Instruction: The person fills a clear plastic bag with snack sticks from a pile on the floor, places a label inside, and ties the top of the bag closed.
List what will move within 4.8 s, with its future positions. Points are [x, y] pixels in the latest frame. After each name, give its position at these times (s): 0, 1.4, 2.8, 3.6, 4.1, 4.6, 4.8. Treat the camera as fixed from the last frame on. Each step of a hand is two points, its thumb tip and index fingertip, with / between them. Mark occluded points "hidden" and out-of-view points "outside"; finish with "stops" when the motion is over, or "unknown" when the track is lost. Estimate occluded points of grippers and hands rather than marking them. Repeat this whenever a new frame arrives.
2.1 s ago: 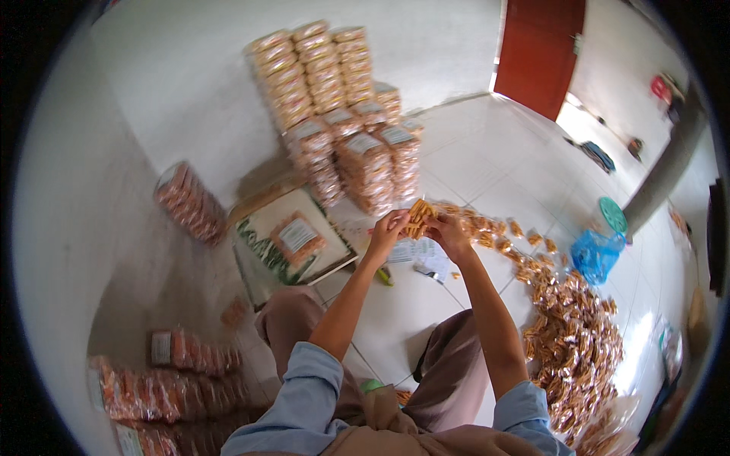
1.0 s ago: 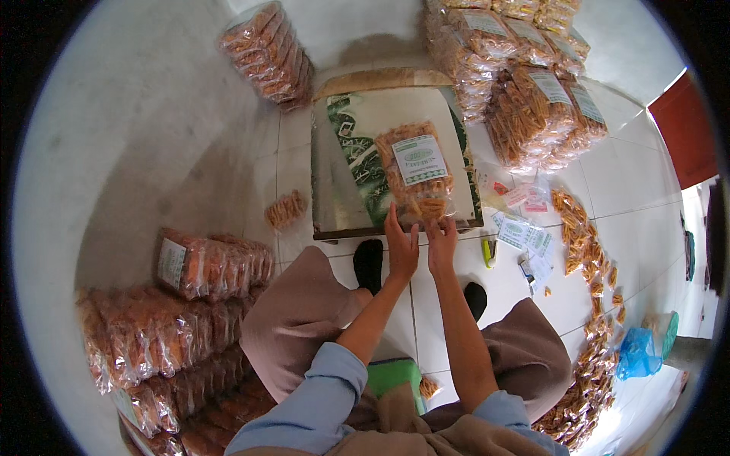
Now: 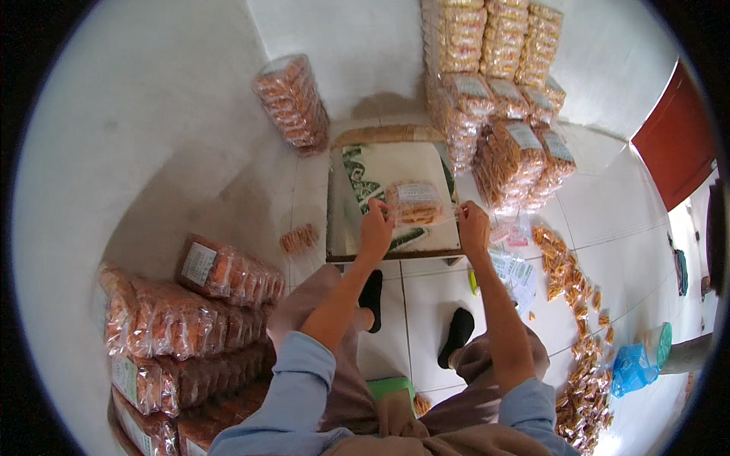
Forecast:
left hand: [394, 211]/[383, 206] [396, 198]/[381, 173] [417, 214]/[410, 177] [413, 219]/[398, 186] [408, 229]/[396, 197] [418, 229]/[416, 197] [418, 228]/[418, 196]
right hand: [459, 207]/[462, 207] [440, 199]/[442, 194] [460, 191]/[462, 183] [429, 225]/[429, 193] [426, 231]/[413, 211] [427, 226]/[422, 204] [428, 225]/[422, 205]

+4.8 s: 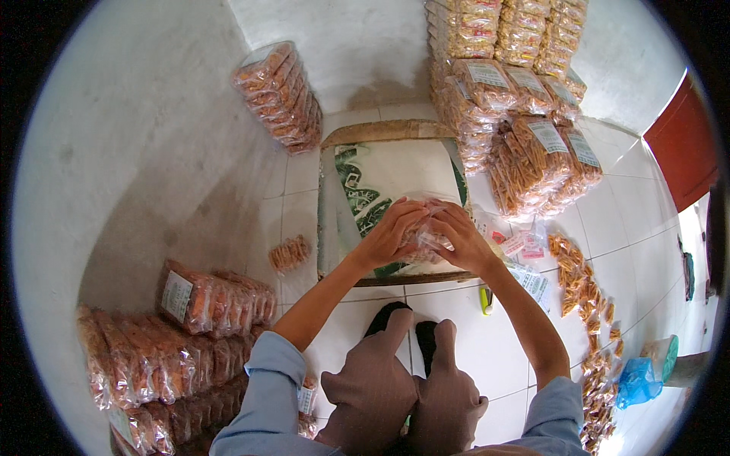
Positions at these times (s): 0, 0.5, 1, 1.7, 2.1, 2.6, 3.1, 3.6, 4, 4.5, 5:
left hand: [424, 251]/[425, 212] [426, 238]/[424, 212] [426, 229]/[423, 208] [422, 232]/[414, 197] [423, 239]/[416, 206] [427, 235]/[430, 212] [426, 226]/[426, 211] [439, 212]/[434, 200] [437, 196]/[434, 203] [440, 194]/[435, 198] [427, 186]/[423, 188]
right hand: [436, 245]/[429, 223] [436, 219]/[437, 207] [436, 204]/[442, 199] [437, 231]/[431, 209] [428, 241]/[418, 216] [437, 221]/[441, 200] [442, 226]/[446, 210] [445, 236]/[447, 223] [442, 233]/[446, 221] [450, 196]/[452, 192] [442, 196]/[450, 190]

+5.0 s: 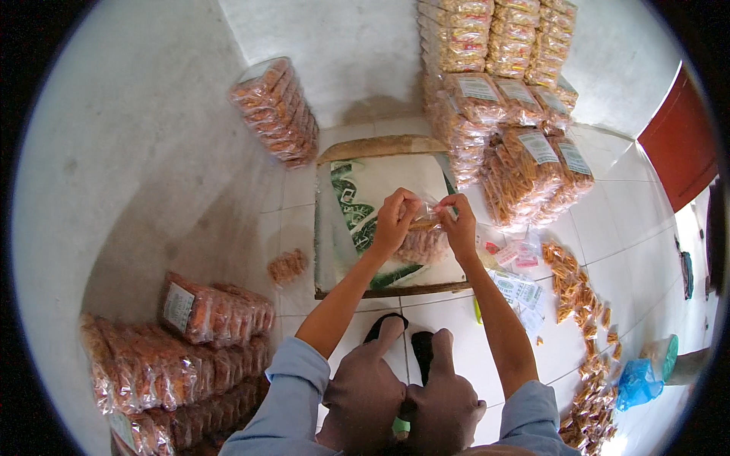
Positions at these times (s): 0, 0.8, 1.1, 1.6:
clear labeled bag of snack sticks: [421, 238] [414, 237] [414, 237] [405, 242]
left hand: [417, 201]/[413, 203] [416, 203]/[402, 188] [410, 203]/[410, 197] [401, 202]/[401, 199]
right hand: [432, 210]/[439, 204] [432, 208]/[437, 207] [431, 205]/[432, 202] [418, 223]/[421, 215]

